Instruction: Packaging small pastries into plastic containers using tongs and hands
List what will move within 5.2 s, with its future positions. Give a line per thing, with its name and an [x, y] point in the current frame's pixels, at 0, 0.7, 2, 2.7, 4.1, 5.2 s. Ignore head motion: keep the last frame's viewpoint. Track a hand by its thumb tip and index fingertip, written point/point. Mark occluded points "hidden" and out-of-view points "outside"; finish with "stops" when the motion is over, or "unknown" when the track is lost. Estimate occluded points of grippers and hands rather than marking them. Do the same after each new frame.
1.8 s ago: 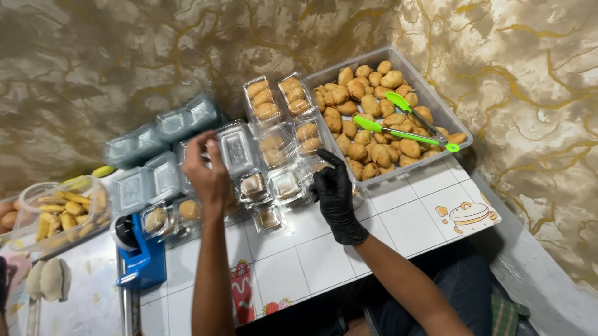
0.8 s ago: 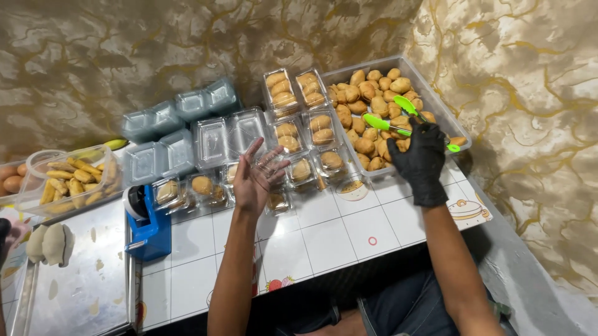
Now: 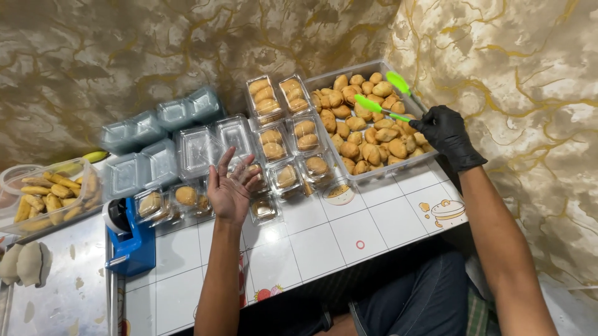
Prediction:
green-tipped metal tongs: [404, 109] [452, 88] [446, 144] [458, 132] [351, 186] [361, 188]
small clear plastic clamshell container: [239, 175] [237, 171] [243, 174] [268, 181] [295, 190] [295, 185]
golden fried pastry: hidden hidden hidden [422, 106] [301, 188] [300, 184]
left hand: [209, 167]/[232, 149] [206, 166]/[228, 148] [216, 167]/[242, 152] [247, 165]/[277, 160] [282, 179]/[300, 175] [281, 177]/[286, 157]
right hand: [411, 123]/[425, 123] [457, 111]/[445, 112] [458, 144]/[483, 161] [475, 145]/[484, 147] [376, 199]/[373, 162] [387, 203]/[390, 178]

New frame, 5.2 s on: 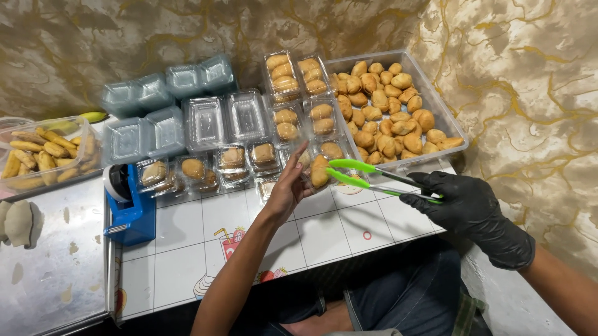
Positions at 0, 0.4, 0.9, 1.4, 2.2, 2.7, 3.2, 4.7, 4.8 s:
green-tipped metal tongs: [383, 182] [436, 133] [423, 135] [428, 139] stops
small clear plastic clamshell container: [315, 173] [320, 173] [311, 177] [298, 170] [306, 157] [311, 160] [311, 161] [311, 169] [309, 169]
golden fried pastry: [320, 172] [322, 172] [317, 177] [302, 171] [309, 155] [313, 158] [313, 159] [315, 167] [313, 167]
left hand: [302, 163]/[308, 142] [303, 166]/[316, 157] [310, 178]/[302, 166] [296, 171]/[290, 156] [296, 165]/[296, 160] [302, 168]/[300, 163] [302, 168]/[302, 165] [117, 224]/[114, 226] [114, 222]/[115, 224]
right hand: [408, 201]/[413, 176] [444, 148]/[458, 150] [418, 155]/[442, 126] [304, 167]/[296, 145] [312, 153]/[310, 135] [315, 155]/[316, 135] [322, 152]/[322, 134] [314, 162]/[316, 144] [312, 164]/[314, 145]

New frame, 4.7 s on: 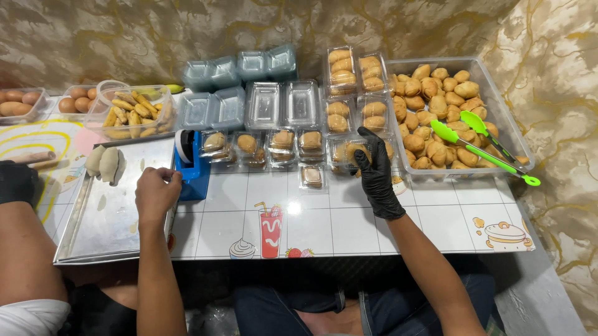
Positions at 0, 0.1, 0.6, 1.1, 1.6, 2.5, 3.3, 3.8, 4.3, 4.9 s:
golden fried pastry: [357, 154] [355, 153] [350, 156] [345, 159] [348, 154] [355, 150] [353, 151] stops
left hand: [177, 175]/[174, 177] [175, 172]/[175, 175] [169, 194]/[174, 195] [186, 193]/[191, 191] [281, 173]/[288, 180] [329, 153]/[331, 150] [325, 152]/[330, 151] [324, 151]/[329, 148] [315, 157]/[311, 139] [321, 155]/[317, 142]
right hand: [356, 149]/[362, 131] [354, 149]/[359, 132] [347, 154]/[354, 135] [340, 157]/[346, 134] [344, 154]/[350, 133] [357, 145]/[362, 128] [356, 145]/[360, 128] [354, 146]/[358, 128] [350, 149]/[353, 130] [349, 148]/[351, 130]

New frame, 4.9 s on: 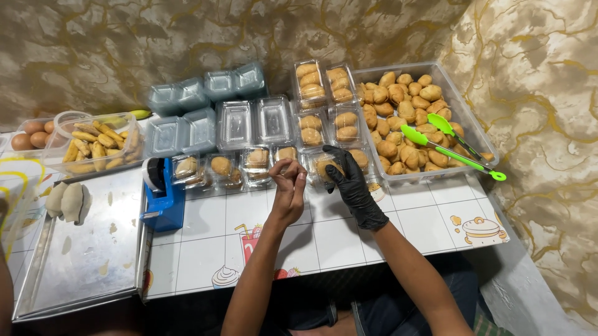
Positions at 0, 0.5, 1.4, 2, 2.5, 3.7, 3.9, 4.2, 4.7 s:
left hand: [299, 173]/[293, 160] [302, 175]/[296, 161] [306, 176]/[299, 158] [309, 176]/[302, 156] [313, 180]/[319, 176] [312, 181]/[316, 180] [307, 176]/[310, 177] [309, 175]/[311, 176] [314, 175]/[314, 179]

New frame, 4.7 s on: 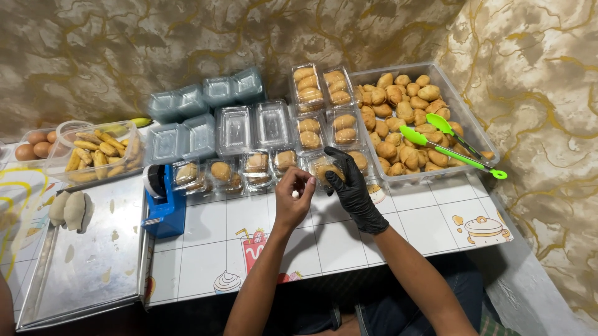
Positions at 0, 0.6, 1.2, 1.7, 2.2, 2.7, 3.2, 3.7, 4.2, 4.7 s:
small clear plastic clamshell container: [324, 171] [322, 171] [321, 173] [320, 173] [320, 172] [320, 173] [343, 173] [322, 173] stops
golden fried pastry: [327, 172] [325, 172] [324, 173] [322, 174] [323, 173] [323, 173] [346, 172] [324, 173] stops
left hand: [313, 177]/[314, 181] [312, 179]/[314, 187] [307, 178]/[314, 190] [302, 178]/[312, 194] [307, 177]/[312, 187] [308, 178]/[314, 197] [302, 185]/[314, 194] [318, 184]/[316, 190] [319, 182]/[313, 195] [309, 181]/[312, 193]
right hand: [325, 170]/[326, 146] [324, 171]/[323, 150] [326, 171]/[323, 150] [323, 173]/[321, 153] [325, 170]/[324, 150] [324, 171]/[322, 153] [350, 159]/[326, 159] [332, 167]/[324, 153] [329, 172]/[327, 157] [325, 173]/[323, 157]

